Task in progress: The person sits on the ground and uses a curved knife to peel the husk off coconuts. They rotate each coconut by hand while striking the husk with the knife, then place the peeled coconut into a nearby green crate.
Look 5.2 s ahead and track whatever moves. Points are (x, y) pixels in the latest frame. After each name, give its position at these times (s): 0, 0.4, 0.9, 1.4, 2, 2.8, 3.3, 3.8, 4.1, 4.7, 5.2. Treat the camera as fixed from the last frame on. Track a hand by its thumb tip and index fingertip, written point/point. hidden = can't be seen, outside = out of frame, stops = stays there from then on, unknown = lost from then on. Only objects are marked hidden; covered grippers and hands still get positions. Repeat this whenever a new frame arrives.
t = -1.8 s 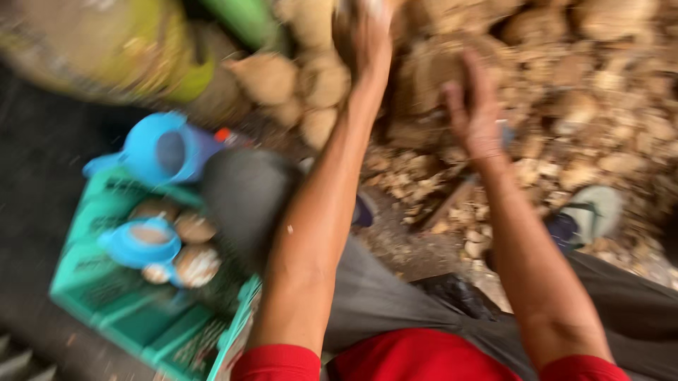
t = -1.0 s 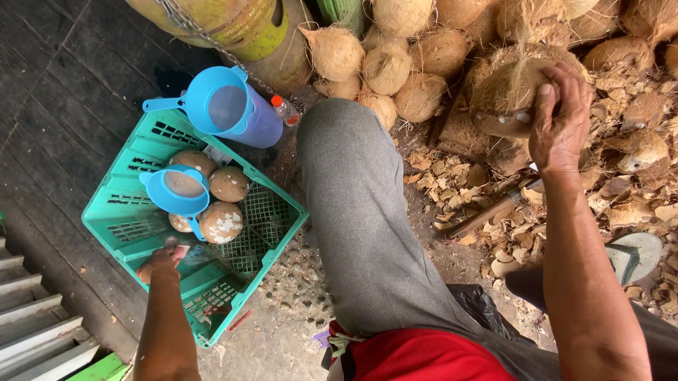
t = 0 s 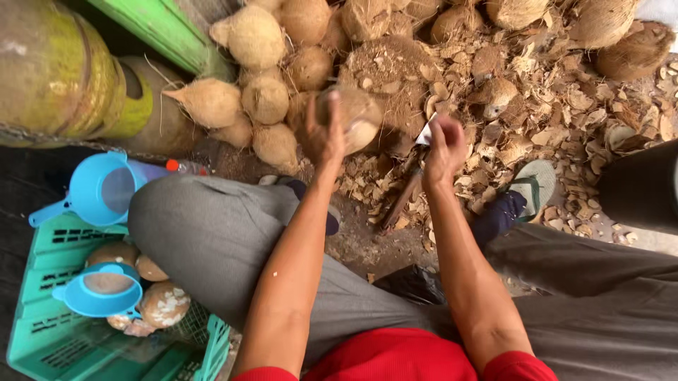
partly shelled brown coconut: (347, 119) (355, 114) (374, 103) (376, 102) (376, 99) (376, 97) (362, 91) (355, 112) (366, 104) (377, 102) (376, 100)
wooden-handled knife: (413, 171) (413, 171) (427, 165) (445, 165) (475, 121) (436, 132) (413, 149) (409, 162) (414, 164) (462, 130) (421, 147)
left hand: (332, 102)/(315, 98) (350, 92)/(311, 98) (387, 73)/(351, 54) (380, 66)/(354, 61) (373, 65)/(354, 63) (376, 64)/(355, 61) (360, 72)/(337, 69) (360, 91)/(328, 84) (357, 79)/(340, 77) (371, 70)/(344, 76) (373, 67)/(351, 78)
right hand: (432, 125)/(431, 126) (411, 177)/(426, 184) (420, 167)/(426, 169) (430, 169)/(431, 168) (438, 147)/(436, 163) (422, 147)/(420, 164) (401, 168)/(403, 176) (391, 177)/(395, 192) (398, 180)/(399, 191) (430, 152)/(435, 175) (411, 166)/(421, 182)

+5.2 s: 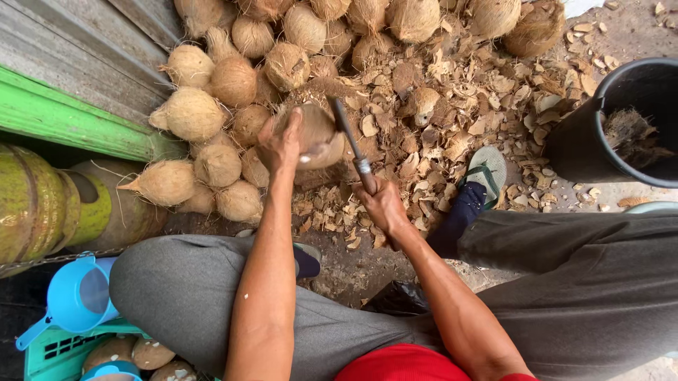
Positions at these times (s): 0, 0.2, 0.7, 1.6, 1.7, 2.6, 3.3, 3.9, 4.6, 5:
wooden-handled knife: (362, 167) (382, 131) (361, 165) (371, 148) (362, 164) (367, 177) (376, 155) (375, 171) (373, 146) (388, 136)
left hand: (297, 110)/(285, 123) (295, 108)/(272, 116) (294, 100)/(270, 107) (289, 112)/(290, 129) (294, 113)/(288, 125) (288, 121)/(265, 129) (269, 121)/(283, 118) (295, 120)/(281, 122) (294, 95)/(290, 118) (307, 94)/(296, 106)
right hand: (359, 187)/(371, 199) (364, 175)/(369, 187) (369, 184)/(374, 191) (361, 176)/(364, 184) (356, 187)/(361, 197) (354, 194)/(362, 201) (380, 175)/(366, 165) (369, 192)/(381, 200) (360, 177)/(368, 186) (366, 158)/(371, 173)

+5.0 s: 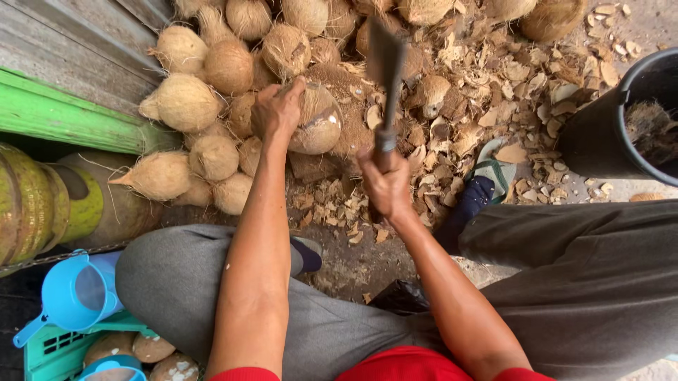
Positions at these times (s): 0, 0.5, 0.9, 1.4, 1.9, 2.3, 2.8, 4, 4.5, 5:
partly shelled brown coconut: (307, 121) (312, 117) (307, 128) (301, 133) (302, 128) (306, 125) (299, 127) (295, 141) (295, 142) (293, 137)
wooden-handled knife: (386, 127) (363, 144) (358, 166) (363, 153) (363, 128) (368, 131) (354, 155) (347, 164) (355, 165) (349, 165)
left hand: (298, 80)/(288, 93) (301, 76)/(291, 89) (296, 86)/(290, 100) (278, 93)/(282, 106) (283, 102)/(281, 115) (287, 102)/(283, 111) (291, 97)/(270, 100) (281, 104)/(259, 112) (280, 114)/(275, 122) (279, 116)/(273, 120)
right hand: (362, 151)/(367, 167) (348, 165)/(354, 176) (351, 174)/(367, 171) (353, 166)/(363, 177) (348, 167)/(359, 181) (354, 167)/(364, 182) (343, 181)/(351, 191) (342, 180)/(337, 184) (344, 181)/(342, 183) (339, 188)/(339, 188)

